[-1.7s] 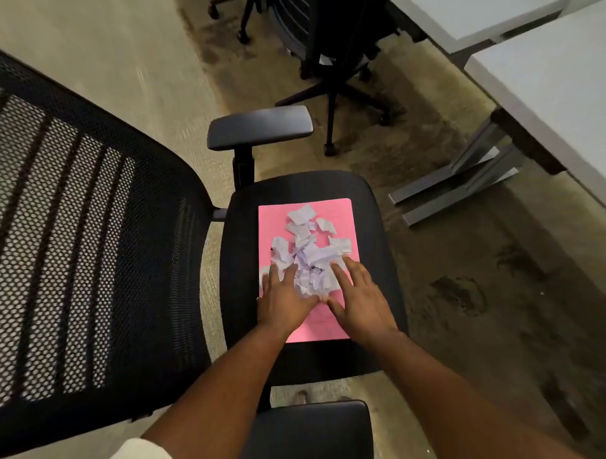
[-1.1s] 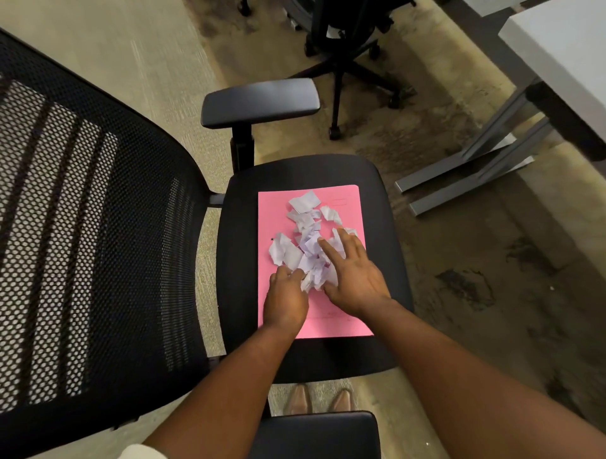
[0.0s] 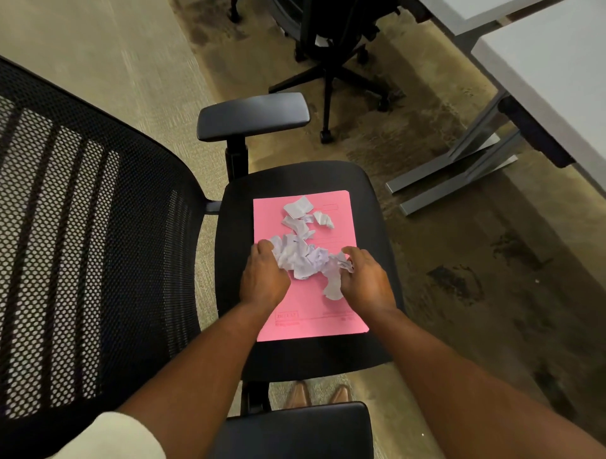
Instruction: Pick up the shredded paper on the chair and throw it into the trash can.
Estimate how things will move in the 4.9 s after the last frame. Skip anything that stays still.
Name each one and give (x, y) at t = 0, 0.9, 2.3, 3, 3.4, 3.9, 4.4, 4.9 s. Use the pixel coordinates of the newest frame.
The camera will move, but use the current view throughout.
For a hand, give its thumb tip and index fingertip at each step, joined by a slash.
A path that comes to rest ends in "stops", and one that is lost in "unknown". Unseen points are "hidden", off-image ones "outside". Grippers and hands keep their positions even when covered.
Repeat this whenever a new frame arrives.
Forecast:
bunch of white paper scraps: (280, 253) (283, 250) outside outside outside outside outside hidden
bunch of white and lilac paper scraps: (343, 262) (353, 264) outside outside outside outside outside hidden
left hand: (280, 272)/(272, 252) (281, 263)/(280, 252) outside outside outside outside outside outside
right hand: (340, 270)/(344, 250) (352, 269)/(353, 255) outside outside outside outside outside outside

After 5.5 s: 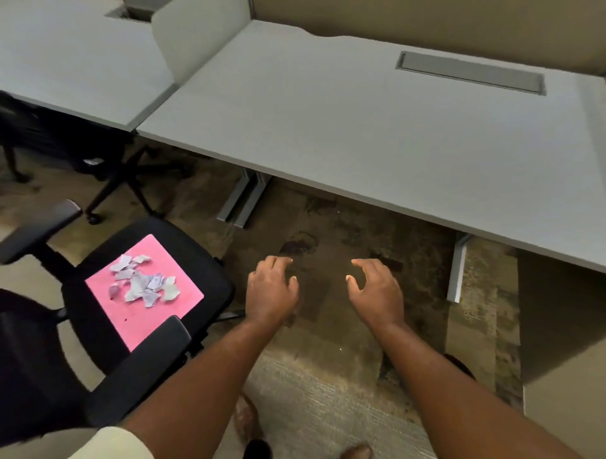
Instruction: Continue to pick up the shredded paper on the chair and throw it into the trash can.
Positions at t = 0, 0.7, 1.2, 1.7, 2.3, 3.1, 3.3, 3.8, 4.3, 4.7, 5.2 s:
bunch of crumpled white paper scraps: (137, 285) (137, 285) (137, 285) (137, 285) (144, 285) (118, 291) (131, 289) (140, 278) (138, 285) (134, 271) (209, 255)
small bunch of white paper scraps: (169, 289) (169, 289) (169, 289) (169, 289) (166, 293) (161, 290) (163, 290) (164, 291) (166, 289) (161, 269) (239, 253)
left hand: (292, 277)/(288, 259) (140, 278)/(133, 264) (125, 298)/(107, 288) (148, 295)/(128, 279) (151, 298)/(144, 282) (111, 296)/(112, 292) (126, 292)/(123, 290) (135, 281)/(132, 281) (127, 293)/(131, 289) (119, 281)/(124, 273) (198, 268)/(205, 264)
right hand: (348, 278)/(353, 263) (183, 270)/(187, 253) (150, 285)/(152, 266) (155, 298)/(144, 276) (167, 294)/(162, 293) (163, 287)/(162, 284) (164, 287)/(163, 284) (165, 290)/(163, 288) (170, 289)/(165, 289) (165, 271)/(159, 271) (249, 258)/(242, 258)

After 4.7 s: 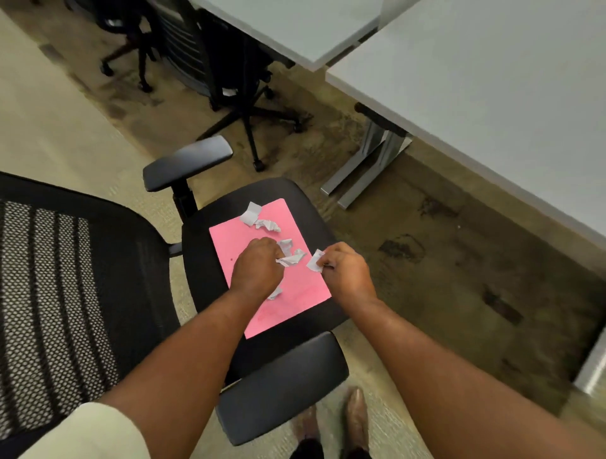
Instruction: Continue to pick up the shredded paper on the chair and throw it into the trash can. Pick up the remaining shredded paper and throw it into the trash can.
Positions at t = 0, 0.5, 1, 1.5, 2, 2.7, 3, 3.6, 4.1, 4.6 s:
bunch of crumpled white paper scraps: (289, 254) (426, 290) outside outside outside outside outside hidden hidden hidden
small bunch of white paper scraps: (316, 261) (462, 299) outside outside outside outside outside hidden hidden hidden
left hand: (274, 262)/(278, 253) (399, 299)/(408, 296) outside outside outside outside outside outside outside (447, 301)/(434, 274)
right hand: (325, 268)/(318, 265) (477, 313)/(466, 309) outside outside outside outside outside outside outside (534, 316)/(542, 296)

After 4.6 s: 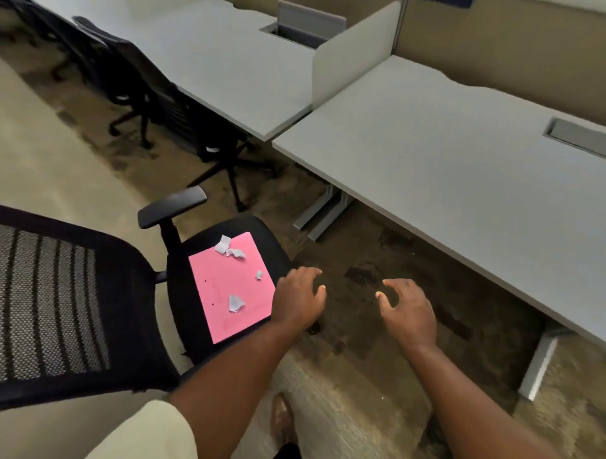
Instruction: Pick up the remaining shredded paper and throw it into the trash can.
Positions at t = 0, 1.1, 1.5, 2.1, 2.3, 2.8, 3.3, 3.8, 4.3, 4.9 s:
small wad of white and lilac paper scraps: (236, 303) (236, 303) (236, 297) (230, 249) (232, 251) (233, 259) (232, 268) (238, 267) (312, 287) (509, 421)
small wad of white paper scraps: (259, 275) (259, 275) (256, 279) (257, 281) (256, 276) (244, 258) (248, 267) (265, 263) (341, 283) (535, 435)
left hand: (325, 287)/(320, 271) (237, 299)/(230, 281) (232, 298)/(234, 294) (231, 252)/(229, 240) (234, 256)/(230, 239) (232, 261)/(236, 256) (230, 270)/(233, 263) (239, 269)/(240, 258) (310, 294)/(321, 286) (502, 426)/(517, 420)
right hand: (380, 295)/(386, 283) (248, 269)/(247, 259) (254, 280)/(251, 276) (256, 279)/(252, 278) (255, 276)/(250, 271) (246, 263)/(238, 250) (248, 272)/(245, 266) (257, 270)/(262, 263) (336, 295)/(342, 287) (526, 452)/(536, 443)

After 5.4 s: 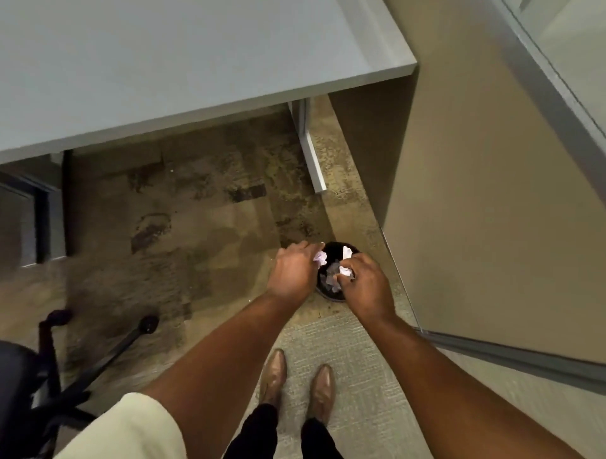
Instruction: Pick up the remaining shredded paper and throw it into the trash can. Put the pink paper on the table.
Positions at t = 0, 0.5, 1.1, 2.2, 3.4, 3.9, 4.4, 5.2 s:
small wad of white and lilac paper scraps: (320, 257) (332, 264) (336, 273) hidden hidden hidden hidden hidden
small wad of white paper scraps: (346, 264) (355, 272) (336, 282) hidden hidden hidden hidden hidden
left hand: (315, 258)/(321, 242) (327, 266)/(334, 255) (328, 272)/(332, 259) (138, 284)/(130, 263) outside outside outside outside
right hand: (340, 280)/(342, 267) (349, 283)/(351, 274) (346, 281)/(350, 269) (232, 247)/(237, 229) outside outside outside outside

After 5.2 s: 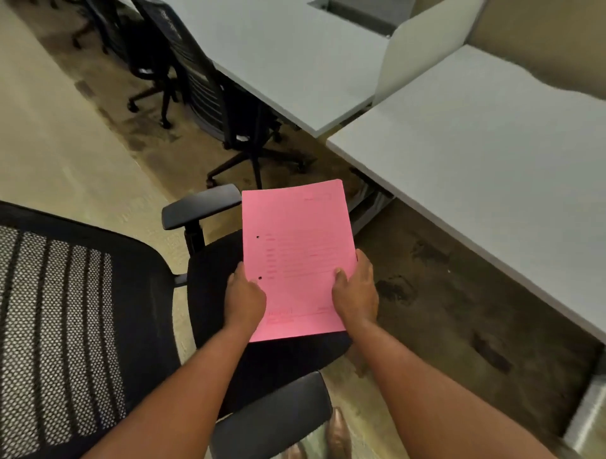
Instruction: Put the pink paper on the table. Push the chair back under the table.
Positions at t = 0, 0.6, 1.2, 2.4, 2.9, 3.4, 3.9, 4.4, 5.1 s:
pink paper folder: (297, 259) (478, 197) outside outside outside stops
left hand: (251, 281)/(259, 264) (416, 206)/(441, 180) (580, 139)/(580, 108) (577, 121)/(571, 113) (581, 116)/(571, 109) (605, 120)/(602, 114) outside (574, 222)/(570, 210) (238, 322)/(256, 304)
right hand: (341, 269)/(356, 250) (537, 220)/(560, 204) outside outside outside outside outside outside outside

